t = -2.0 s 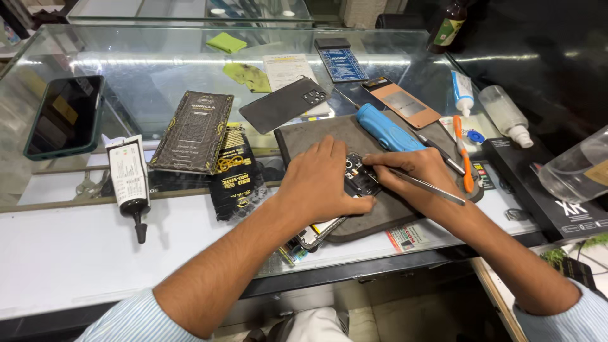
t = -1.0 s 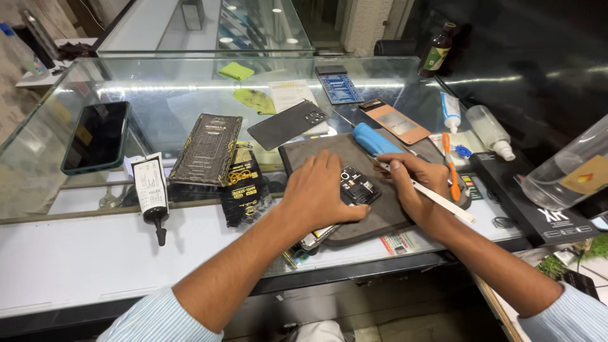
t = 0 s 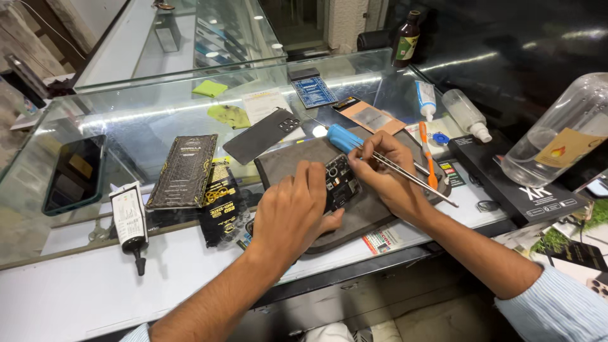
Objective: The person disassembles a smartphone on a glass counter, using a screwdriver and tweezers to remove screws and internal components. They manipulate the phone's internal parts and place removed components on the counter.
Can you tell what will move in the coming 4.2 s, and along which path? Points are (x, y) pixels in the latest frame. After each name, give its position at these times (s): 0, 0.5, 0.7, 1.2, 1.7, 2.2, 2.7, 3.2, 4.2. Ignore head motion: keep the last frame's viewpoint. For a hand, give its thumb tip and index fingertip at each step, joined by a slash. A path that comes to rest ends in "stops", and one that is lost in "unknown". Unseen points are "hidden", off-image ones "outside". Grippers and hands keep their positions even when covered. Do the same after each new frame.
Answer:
opened smartphone with exposed internals: (337, 185) (330, 190) (330, 194) (331, 203) (331, 206) (332, 200) stops
long metal tweezers: (409, 175) (418, 175) (424, 184) (431, 219) (440, 223) (435, 228) (436, 185) (425, 203) (418, 190)
left hand: (341, 215)/(311, 177) (330, 221)/(323, 160) (331, 224)/(328, 165) (329, 227)/(323, 168) (324, 228)/(319, 178) (326, 228)/(317, 177) (325, 227)/(317, 174) (327, 225)/(315, 171) (329, 227)/(318, 175)
right hand: (355, 163)/(367, 159) (394, 141)/(378, 140) (391, 153)/(388, 152) (400, 197)/(402, 185) (405, 193)/(410, 181) (398, 204)/(400, 185) (388, 187)/(387, 177) (379, 183)/(384, 181) (372, 184)/(373, 182)

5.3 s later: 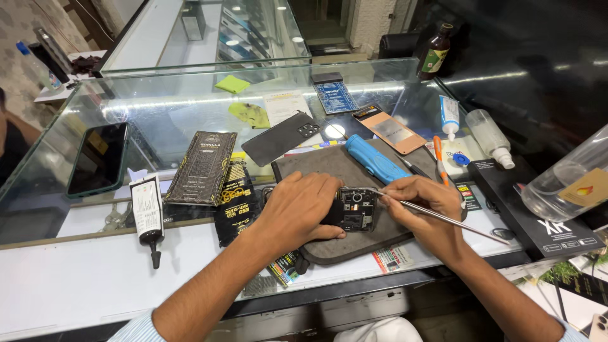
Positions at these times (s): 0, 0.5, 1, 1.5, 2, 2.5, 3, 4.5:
long metal tweezers: (437, 216) (432, 212) (438, 220) (434, 215) (442, 208) (439, 198) (435, 199) (449, 208)
right hand: (388, 200)/(393, 200) (382, 200)/(385, 194) (386, 202)/(393, 200) (376, 201)/(381, 193) (384, 198)/(393, 202) (379, 195)/(383, 192) (376, 194)/(382, 194) (390, 186)/(398, 188)

